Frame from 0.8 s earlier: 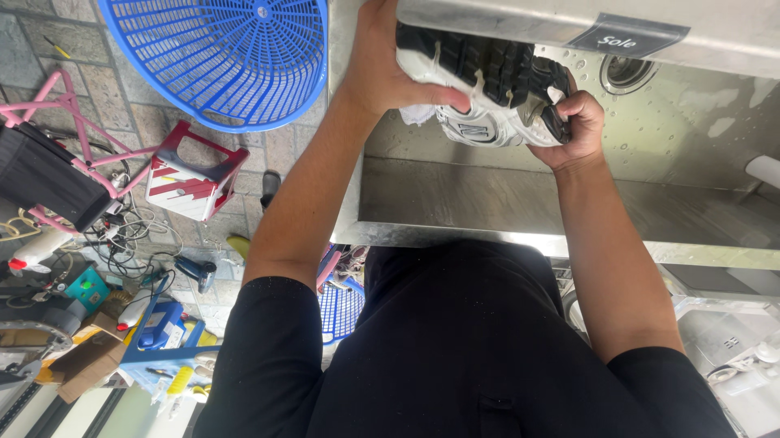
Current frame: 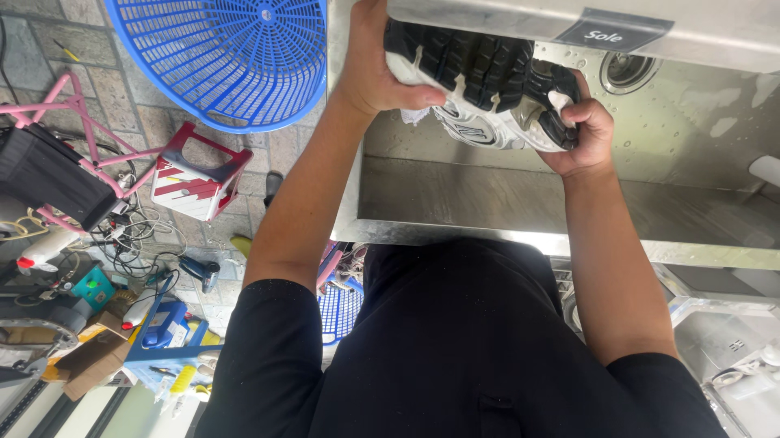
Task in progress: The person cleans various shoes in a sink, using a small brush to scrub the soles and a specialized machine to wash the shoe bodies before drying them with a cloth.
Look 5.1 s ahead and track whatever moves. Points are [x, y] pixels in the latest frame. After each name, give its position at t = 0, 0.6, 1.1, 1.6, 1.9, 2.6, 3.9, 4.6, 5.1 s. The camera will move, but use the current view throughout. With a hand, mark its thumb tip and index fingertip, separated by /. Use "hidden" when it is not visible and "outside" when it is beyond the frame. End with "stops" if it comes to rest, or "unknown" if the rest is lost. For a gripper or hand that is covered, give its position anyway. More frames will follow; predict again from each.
white sneaker with black sole: [481, 85] [489, 139] [474, 174] [659, 231] [737, 276] [727, 271] [480, 248] [476, 229] [469, 233]
small white brush: hidden hidden hidden hidden hidden hidden [663, 285] [507, 212] [492, 196]
right hand: [567, 115]/[554, 71] [592, 186]/[590, 127] [517, 274]/[562, 241] [620, 258]/[627, 206] [700, 279]/[689, 245] [613, 327]/[607, 326] [659, 311]/[676, 290] [514, 225]/[523, 227] [498, 207]/[510, 210]

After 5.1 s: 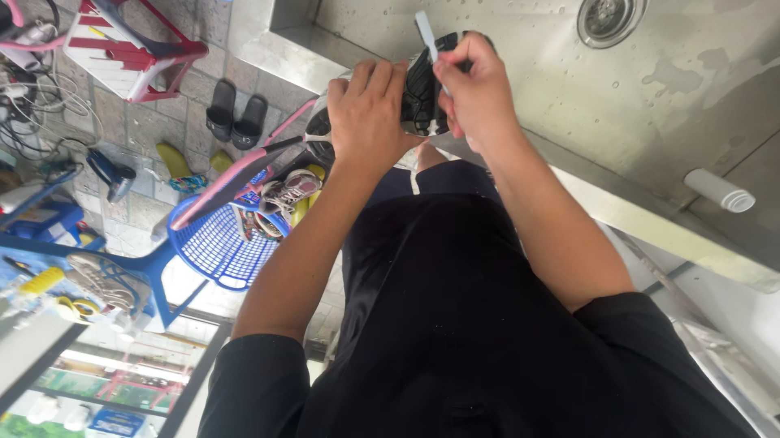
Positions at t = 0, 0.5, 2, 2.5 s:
small white brush: [433, 51] [432, 64] [472, 68] [478, 96]
right hand: [437, 69]/[449, 77] [437, 88]/[445, 92] [479, 84]/[485, 91] [481, 96]/[489, 106]

